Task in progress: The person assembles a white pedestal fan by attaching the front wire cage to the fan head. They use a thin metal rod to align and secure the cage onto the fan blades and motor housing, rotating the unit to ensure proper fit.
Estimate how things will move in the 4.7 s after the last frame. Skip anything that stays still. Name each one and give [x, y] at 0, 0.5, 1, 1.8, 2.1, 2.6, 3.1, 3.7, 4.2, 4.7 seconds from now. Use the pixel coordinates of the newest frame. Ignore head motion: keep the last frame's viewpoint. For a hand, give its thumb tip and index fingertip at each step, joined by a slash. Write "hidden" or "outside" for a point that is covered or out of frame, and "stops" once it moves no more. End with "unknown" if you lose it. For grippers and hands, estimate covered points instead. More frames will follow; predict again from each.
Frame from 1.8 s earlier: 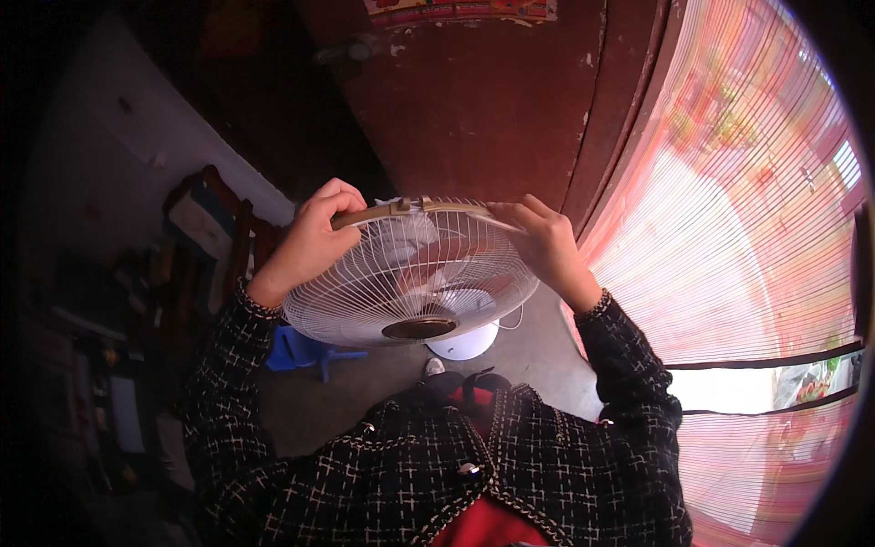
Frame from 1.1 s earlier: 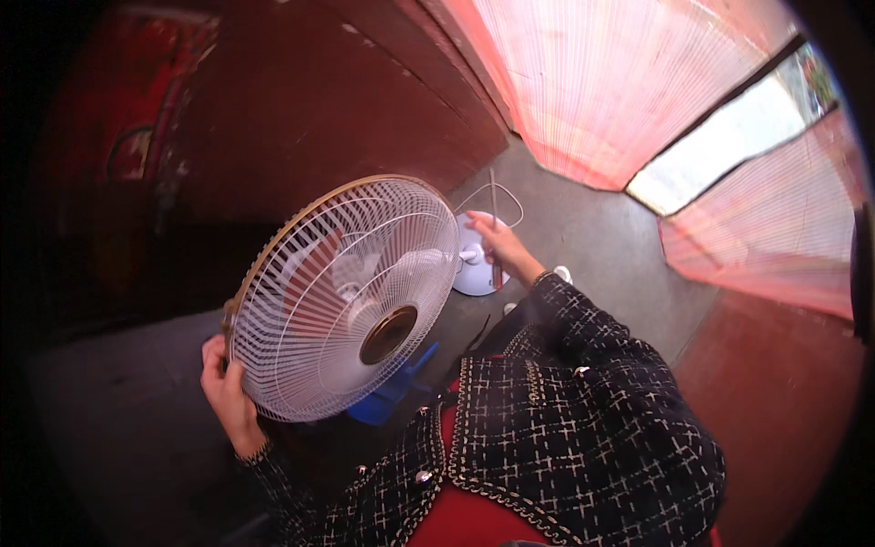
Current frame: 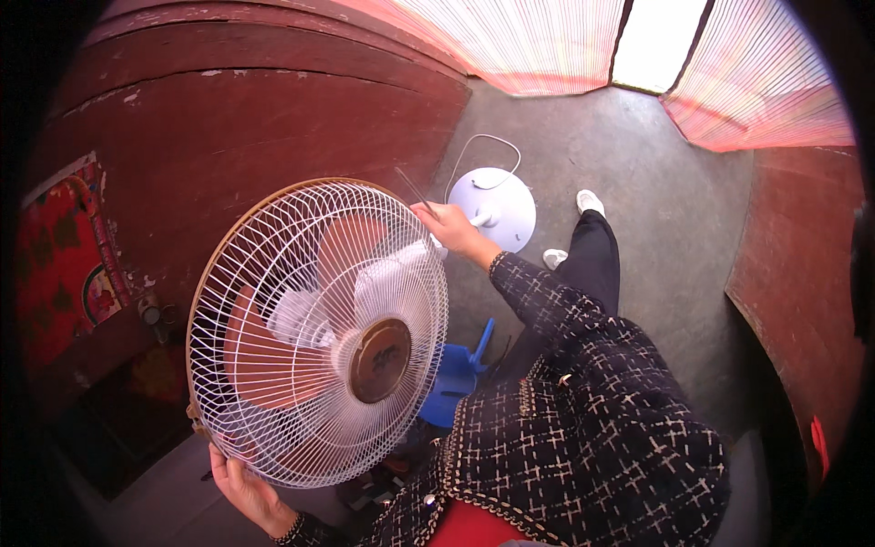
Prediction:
red-handled screwdriver: [432, 213] [431, 215] [448, 233] [460, 246] [463, 243] [465, 240] [459, 238] [457, 235] [460, 241] [465, 246]
left hand: [239, 452]/[225, 428] [239, 455]/[224, 431] [235, 450]/[219, 422] [227, 440]/[216, 414] [226, 441]/[215, 417] [225, 437]/[215, 412] stops
right hand: [417, 211]/[413, 209] [410, 210]/[403, 216] [430, 231]/[425, 242] [440, 235]/[440, 249] [443, 235]/[442, 247] [442, 234]/[440, 243] [437, 234]/[430, 240] [438, 235]/[434, 246] [442, 235]/[436, 244] [446, 238]/[438, 243]

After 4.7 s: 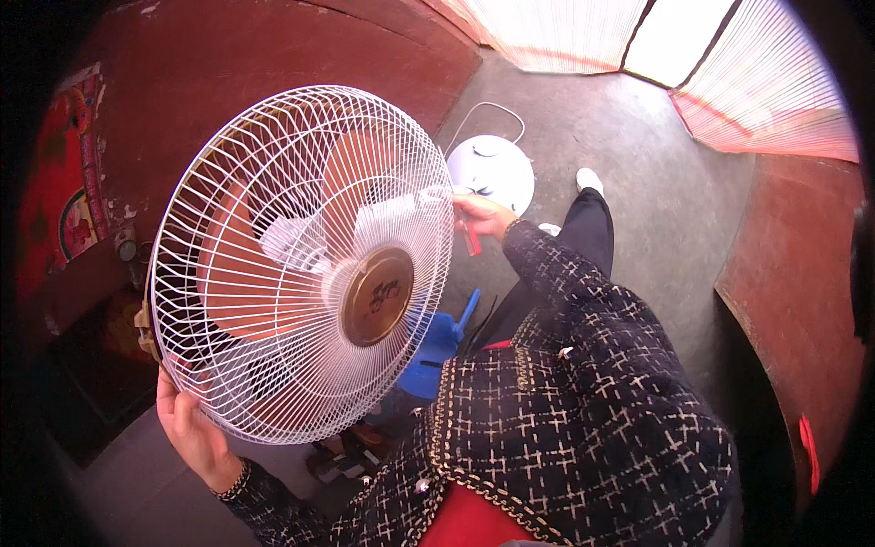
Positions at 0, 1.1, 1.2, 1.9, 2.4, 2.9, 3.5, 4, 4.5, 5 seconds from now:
white wire fan cage with gold rim and badge: [305, 265] [304, 263] [305, 263] [302, 264] [305, 263] [325, 267] [334, 262] [341, 262] [346, 259] [339, 253]
red-handled screwdriver: [462, 205] [458, 199] [460, 198] [454, 190] [454, 199] [469, 199] [475, 204] [478, 211] [482, 215] [474, 208]
left hand: [193, 387]/[178, 348] [186, 389]/[172, 354] [185, 388]/[172, 353] [188, 390]/[175, 360] [189, 378]/[176, 344] [202, 356]/[192, 327] [205, 336]/[197, 311] [208, 327]/[203, 307] [213, 320]/[208, 298] [199, 326]/[194, 303]
right hand: [443, 194]/[434, 197] [441, 189]/[432, 194] [441, 187]/[432, 192] [434, 189]/[425, 195] [436, 190]/[429, 198] [451, 189]/[445, 190] [458, 181]/[455, 184] [458, 186]/[453, 188] [461, 186]/[457, 191] [456, 179]/[449, 186]

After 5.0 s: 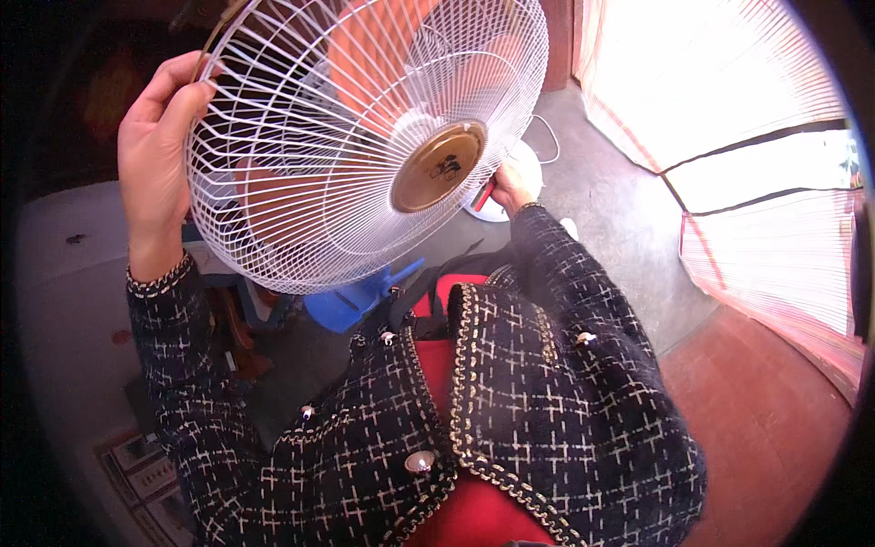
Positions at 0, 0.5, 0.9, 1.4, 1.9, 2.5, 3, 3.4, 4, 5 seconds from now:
white wire fan cage with gold rim and badge: [369, 133] [365, 132] [354, 133] [349, 128] [353, 117] [346, 125] [347, 117] [347, 113] [343, 128] [365, 139]
left hand: [205, 83]/[219, 58] [189, 91]/[203, 66] [173, 104]/[186, 79] [164, 106]/[178, 81] [172, 90]/[184, 65] [163, 103]/[177, 77] [155, 97]/[171, 75] [155, 101]/[167, 77] [167, 100]/[182, 79] [215, 81]/[231, 42]
right hand: [492, 148]/[482, 150] [493, 151]/[481, 152] [492, 160]/[482, 161] [482, 172]/[476, 170] [474, 166]/[472, 162] [472, 167]/[473, 162] [472, 168]/[468, 165] [468, 166]/[463, 163] [470, 166]/[469, 166] [487, 173]/[483, 167]

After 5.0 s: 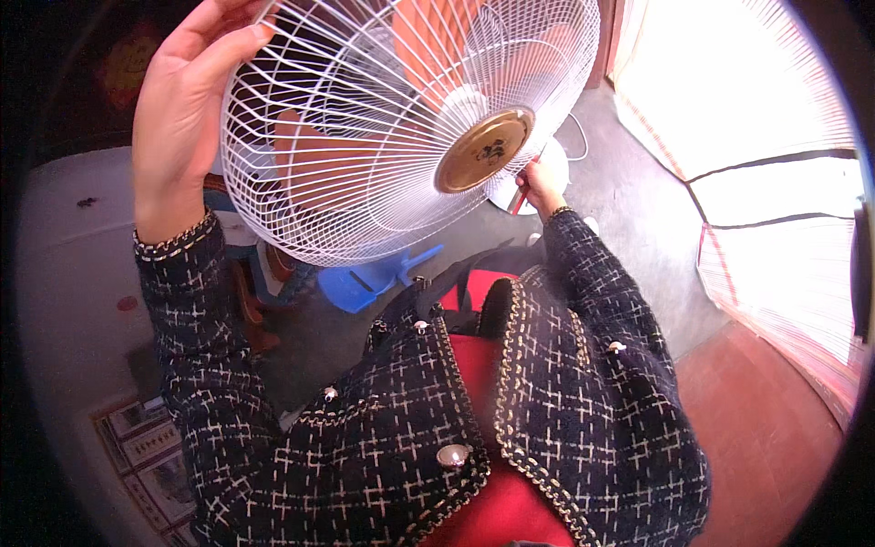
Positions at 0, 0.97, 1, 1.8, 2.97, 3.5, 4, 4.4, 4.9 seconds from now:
white wire fan cage with gold rim and badge: [406, 112] [412, 91] [409, 90] [421, 91] [452, 80] [488, 78] [462, 92] [423, 84] [363, 108]
red-handled screwdriver: [526, 185] [524, 172] [523, 171] [526, 173] [542, 171] [544, 173] [543, 173] [537, 164] [508, 178]
left hand: [253, 27]/outside [250, 22]/outside [246, 22]/outside [264, 31]/outside [253, 130]/[255, 80] [297, 223]/[287, 185] [288, 237]/[280, 218] unknown
right hand: [521, 163]/[518, 157] [537, 143]/[510, 151] [538, 142]/[508, 148] [538, 140]/[518, 145] [562, 133]/[539, 138] [566, 131]/[544, 142] [561, 136]/[535, 139] [545, 138]/[524, 141] [510, 148]/[494, 157]

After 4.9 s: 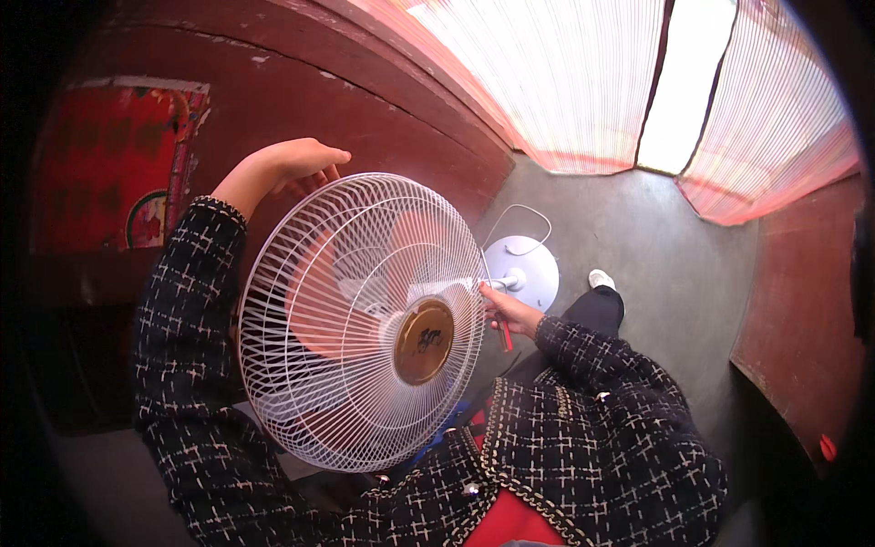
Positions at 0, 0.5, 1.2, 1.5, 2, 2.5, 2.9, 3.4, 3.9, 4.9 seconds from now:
white wire fan cage with gold rim and badge: [366, 324] [356, 321] [354, 342] [359, 329] [376, 295] [389, 300] [370, 301] [357, 298] [358, 297] [349, 313]
left hand: [349, 152]/[336, 183] [356, 175]/[348, 188] [344, 195]/[335, 203] [340, 190]/[341, 194] [275, 131]/[318, 148] [235, 294]/[248, 243] [236, 285]/[243, 248] [208, 292]/[219, 258] [203, 285]/[212, 257] [196, 278]/[206, 248]
right hand: [483, 283]/[478, 295] [472, 291]/[473, 302] [468, 298]/[466, 307] [474, 291]/[475, 301] [490, 272]/[487, 285] [498, 275]/[491, 287] [498, 275]/[491, 287] [482, 275]/[480, 288] [480, 272]/[475, 288] [478, 300]/[476, 308]

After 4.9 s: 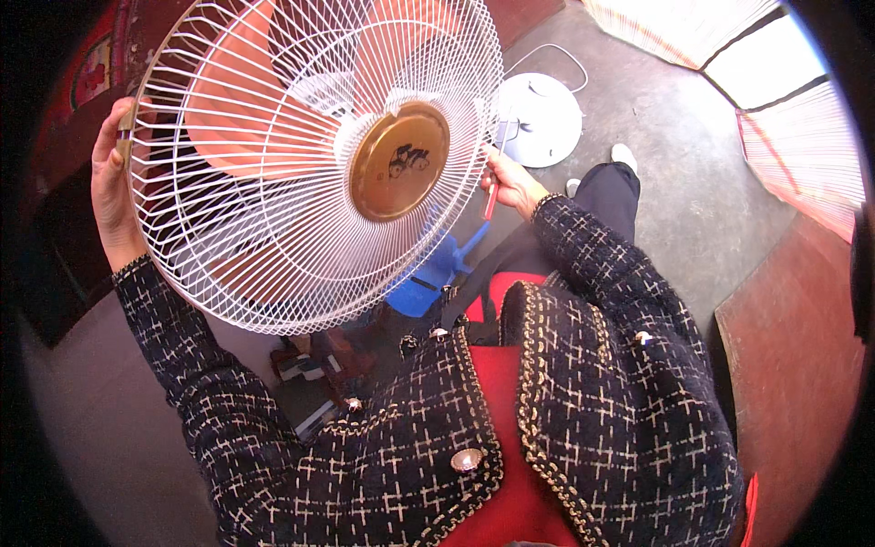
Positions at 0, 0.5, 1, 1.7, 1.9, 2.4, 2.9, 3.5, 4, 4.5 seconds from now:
white wire fan cage with gold rim and badge: [323, 150] [299, 145] [293, 200] [290, 254] [280, 263] [283, 280] [279, 262] [281, 256] [277, 263] [289, 235]
red-handled screwdriver: [498, 167] [531, 167] [602, 27] [472, 28] [476, 31] [490, 37] [475, 50] [466, 54] [447, 54] [451, 53]
left hand: [113, 155]/[129, 107] [163, 125]/[178, 78] [217, 124]/[229, 73] [250, 210]/[274, 161] [248, 235]/[269, 179] [256, 271]/[272, 215] [256, 280]/[271, 222] [246, 271]/[259, 213] [246, 283]/[269, 201] [256, 249]/[251, 206]
right hand: [484, 143]/[479, 151] [527, 140]/[522, 149] [605, 48]/[607, 29] outside [530, 5]/outside [555, 17]/outside [560, 29]/[498, 5] [562, 34]/[491, 10] [535, 18]/[471, 0] [514, 39]/[474, 19]

